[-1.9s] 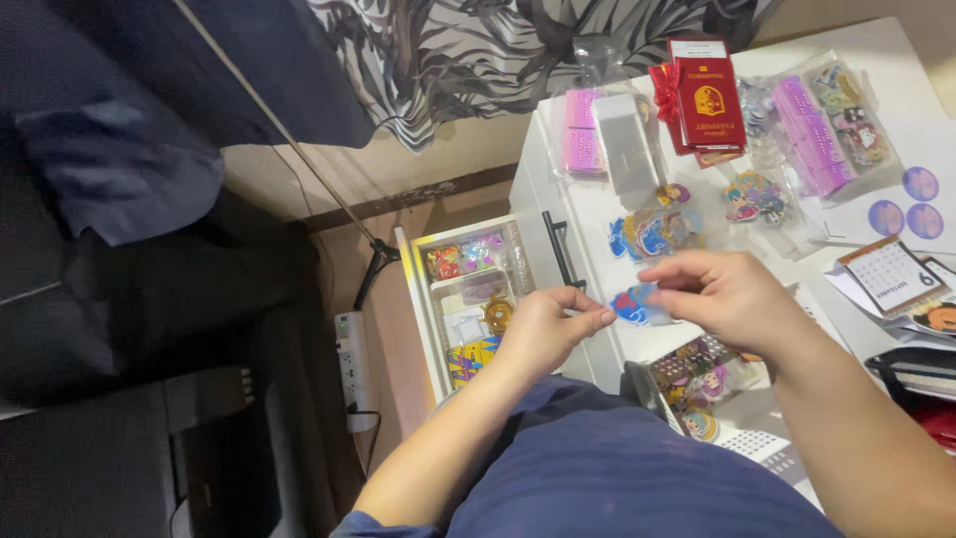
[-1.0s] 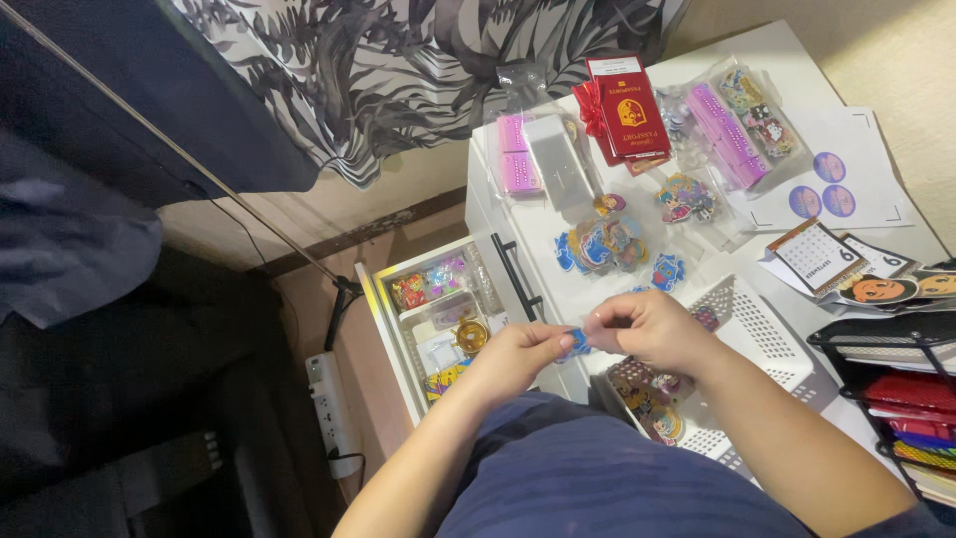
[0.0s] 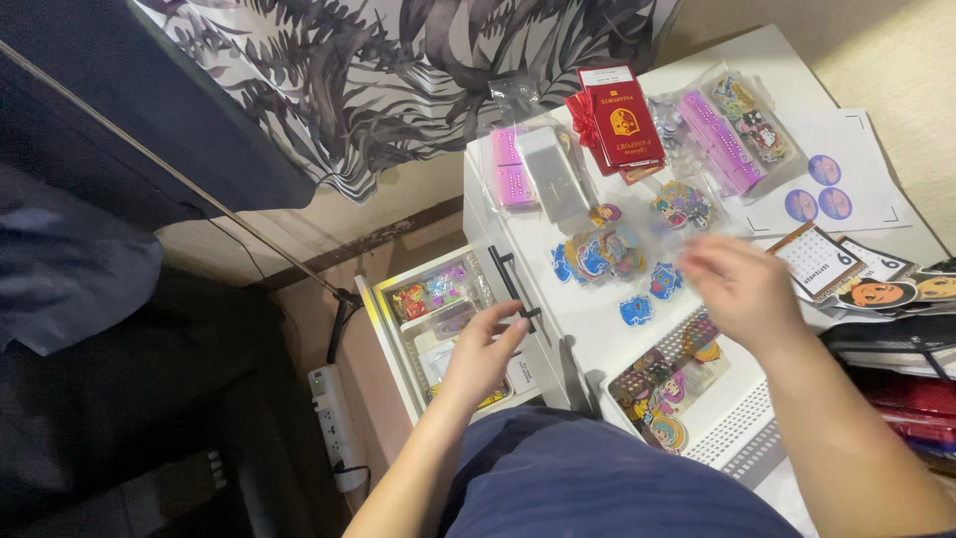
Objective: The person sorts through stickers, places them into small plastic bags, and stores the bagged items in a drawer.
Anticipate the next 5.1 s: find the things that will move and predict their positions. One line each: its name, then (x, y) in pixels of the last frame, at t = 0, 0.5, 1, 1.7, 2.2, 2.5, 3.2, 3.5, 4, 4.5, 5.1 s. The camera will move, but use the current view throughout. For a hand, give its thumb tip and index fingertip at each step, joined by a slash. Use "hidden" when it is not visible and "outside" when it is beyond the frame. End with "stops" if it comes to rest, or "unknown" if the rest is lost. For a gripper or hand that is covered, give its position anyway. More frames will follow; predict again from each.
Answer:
blue cartoon sticker in a small clear bag: (629, 236) (580, 321) stops
clear bag of sticker packs with pink headers: (735, 133) (735, 133) (735, 127) (727, 115) (759, 139) (567, 395) (461, 507) (423, 481) (381, 452) (401, 451) (420, 378)
left hand: (523, 322)/(524, 307) (511, 343)/(511, 330) (489, 351)/(487, 346) (458, 387)/(452, 379) (447, 349)/(438, 327) (564, 425)/(536, 299) (413, 464)/(441, 458) (381, 465)/(416, 435) (256, 455)/(330, 408) (347, 463)/(345, 360) (393, 348)/(387, 338)
right hand: (684, 266)/(685, 251) (654, 264)/(666, 248) (732, 146)/(761, 168) (749, 161)/(757, 155) (832, 177)/(856, 185) (596, 312)/(609, 315) (503, 429)/(487, 421) (501, 386)/(494, 371) (440, 450)/(442, 418) (506, 416)/(516, 381) (487, 329)/(488, 331)

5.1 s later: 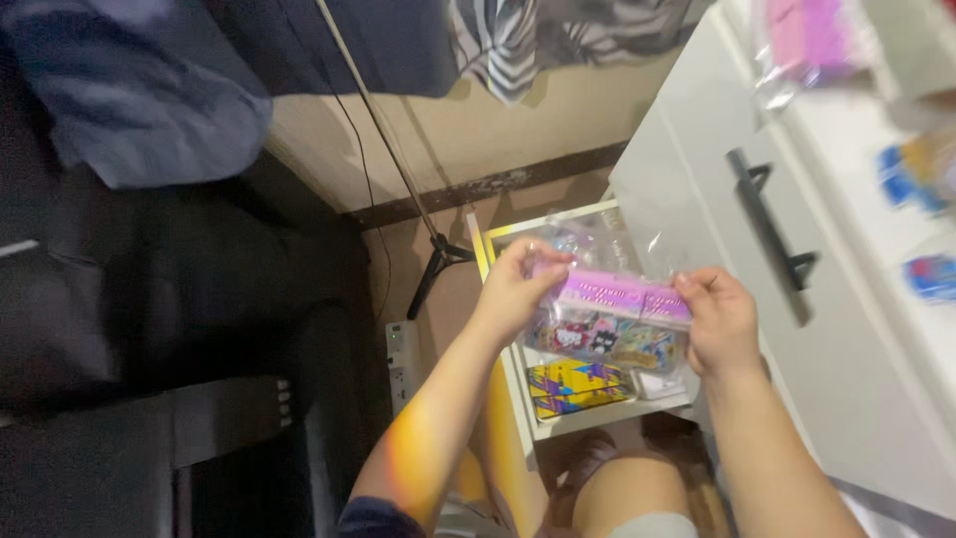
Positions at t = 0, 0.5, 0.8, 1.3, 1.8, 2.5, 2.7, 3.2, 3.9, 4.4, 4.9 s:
clear bag of sticker packs with pink headers: (612, 318) (577, 315) (580, 357) (568, 331) (530, 320) (519, 320) (520, 313) (518, 312) (521, 314) (533, 334) (637, 300)
left hand: (569, 271)/(559, 256) (533, 282)/(521, 280) (553, 314)/(543, 323) (506, 304)/(498, 286) (502, 339)/(506, 322) (502, 339)/(505, 322) (503, 338)/(506, 322) (505, 339)/(510, 328) (500, 341)/(510, 327) (502, 357)/(512, 342) (586, 436)/(563, 395)
right hand: (682, 280)/(684, 283) (642, 301)/(637, 300) (602, 331)/(589, 300) (560, 345)/(582, 301) (534, 329)/(540, 300) (524, 321)/(533, 296) (515, 332)/(517, 308) (520, 318)/(513, 299) (510, 331)/(511, 303) (524, 372)/(521, 363) (690, 467)/(662, 443)

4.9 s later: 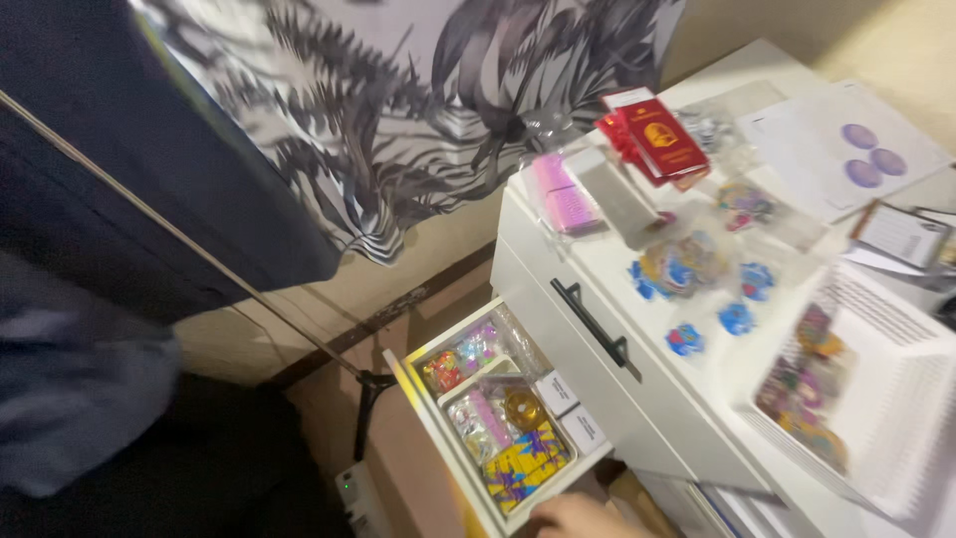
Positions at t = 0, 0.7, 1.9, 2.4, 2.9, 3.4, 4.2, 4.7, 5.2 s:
blue cartoon sticker in a small clear bag: (684, 339) (684, 339) (684, 339) (684, 339) (684, 339) (872, 299) outside stops
small empty clear plastic bag: hidden hidden (768, 94) outside (700, 416) (615, 407) (863, 371) (707, 392) (714, 425)
left hand: (494, 515)/(471, 481) outside outside/(584, 523) (915, 270)/(878, 287) (751, 443)/(690, 410) (640, 438)/(610, 438) (941, 421)/(832, 365) (722, 436)/(726, 427) (750, 463)/(722, 445)
right hand: outside/(542, 518) (885, 416)/(840, 383) (819, 159)/(795, 159) outside outside outside (935, 411)/(898, 318) outside outside

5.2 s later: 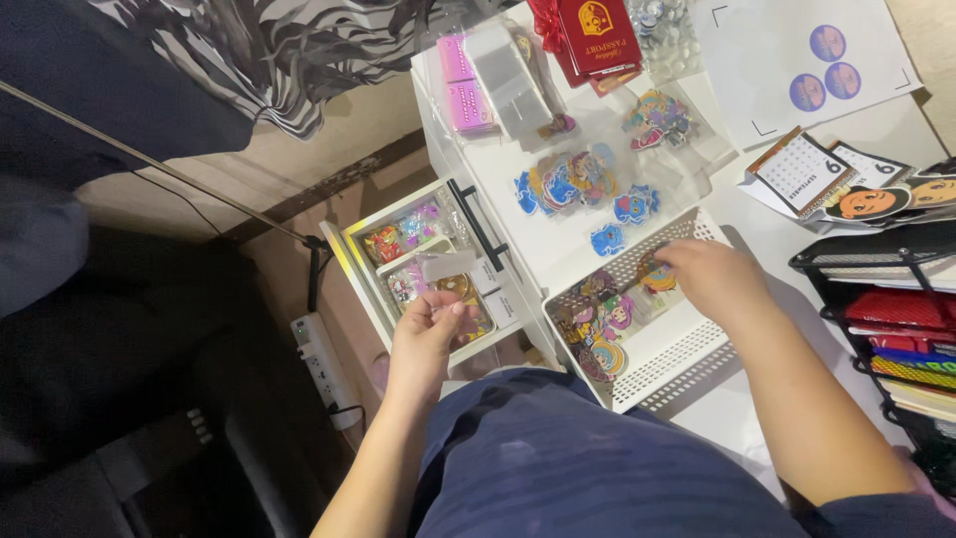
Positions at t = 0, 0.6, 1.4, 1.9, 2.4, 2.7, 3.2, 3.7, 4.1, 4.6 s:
small empty clear plastic bag: (450, 290) (461, 301) (466, 311) (465, 316) (464, 320) (462, 317) (462, 302) (461, 305) (455, 306) (483, 300)
bunch of orange-haired girl stickers: (659, 278) (660, 284) (656, 313) (653, 312) (697, 310) (695, 303) (746, 256) (653, 311) (654, 322) (669, 324)
left hand: (461, 305)/(458, 300) (470, 316)/(468, 309) (471, 322)/(470, 320) (470, 328)/(467, 320) (466, 330)/(465, 328) (465, 329)/(464, 324) (467, 326)/(458, 302) (469, 337)/(454, 303) (464, 337)/(450, 307) (492, 335)/(440, 264)
right hand: (678, 267)/(659, 254) (667, 296)/(661, 265) (690, 302)/(677, 280) (658, 331)/(662, 309) (703, 317)/(707, 306) (695, 305)/(684, 289) (749, 263)/(745, 235) (670, 323)/(648, 308) (671, 334)/(667, 325) (680, 335)/(675, 321)

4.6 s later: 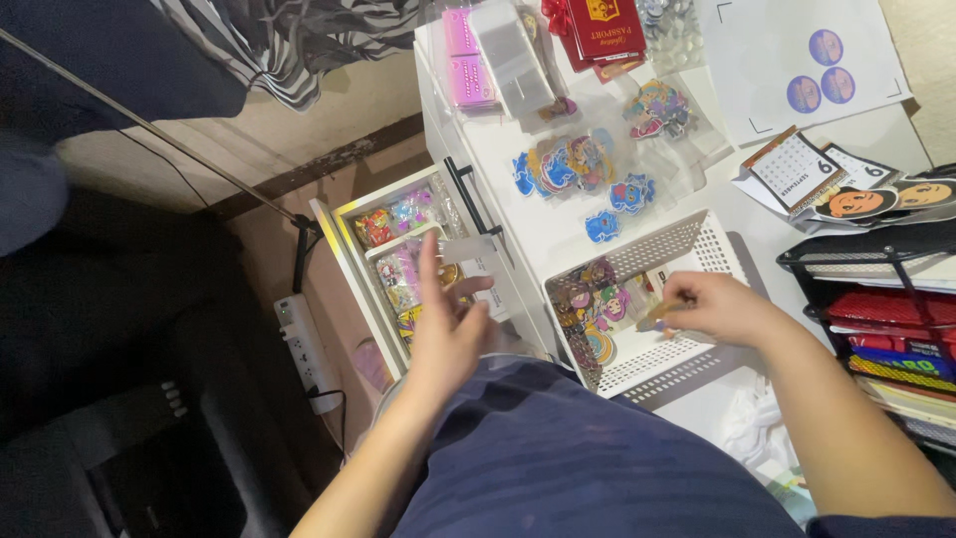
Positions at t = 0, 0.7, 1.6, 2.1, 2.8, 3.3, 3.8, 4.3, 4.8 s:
small empty clear plastic bag: (475, 275) (549, 276) (547, 283) (547, 285) (543, 282) (536, 297) (528, 293) (515, 278) (512, 279)
bunch of orange-haired girl stickers: (657, 314) (595, 301) (573, 305) (566, 311) (571, 319) (543, 317) (534, 311) (531, 295) (528, 296)
single pink, blue and orange sticker: (693, 302) (693, 302) (693, 302) (693, 302) hidden hidden hidden (663, 300) (658, 304)
left hand: (483, 311)/(433, 236) (565, 308)/(561, 308) (560, 307)/(567, 314) (558, 306)/(565, 319) (554, 305)/(548, 334) (539, 319)/(540, 334) (527, 308)/(524, 330) (510, 301)/(510, 323) (521, 305)/(522, 318)
right hand: (667, 325)/(663, 311) (608, 289)/(597, 284) (585, 317)/(594, 280) (596, 323)/(597, 320) (616, 335)/(601, 327) (653, 292)/(651, 263) (680, 312)/(678, 303) (667, 302)/(659, 280) (663, 308)/(664, 297)

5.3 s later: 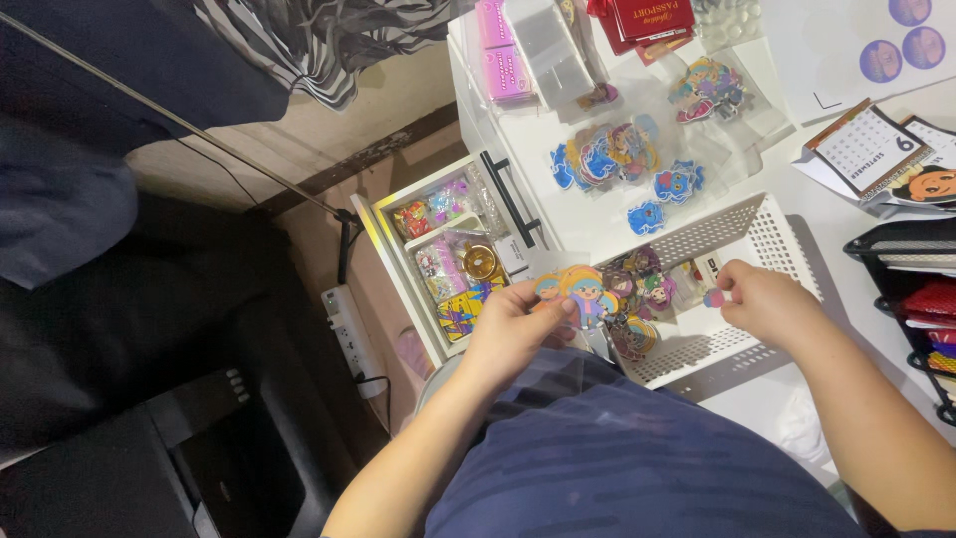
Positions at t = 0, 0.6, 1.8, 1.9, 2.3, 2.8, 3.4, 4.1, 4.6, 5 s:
small empty clear plastic bag: (562, 276) (570, 281) (464, 329) (455, 339) (483, 372) (499, 356) (599, 288) (568, 287) (505, 277) (492, 272)
bunch of orange-haired girl stickers: (578, 294) (589, 307) (478, 362) (469, 374) (469, 405) (504, 383) (614, 312) (589, 315) (533, 300) (516, 306)
single pink, blue and orange sticker: (715, 297) (609, 308) hidden hidden hidden hidden hidden hidden hidden hidden
left hand: (571, 302)/(573, 308) (585, 310)/(589, 312) (481, 375)/(489, 372) (465, 382)/(478, 386) (449, 390)/(488, 400) (509, 392)/(533, 390) (595, 298)/(627, 307) (569, 298)/(604, 305) (513, 285)/(548, 299) (493, 286)/(523, 306)
right hand: (733, 308)/(724, 295) (629, 320)/(609, 285) (502, 371)/(491, 336) (495, 386)/(482, 347) (473, 430)/(465, 414) (524, 404)/(518, 365) (639, 358)/(647, 359) (599, 333)/(592, 306) (545, 325)/(536, 324) (532, 337)/(543, 292)

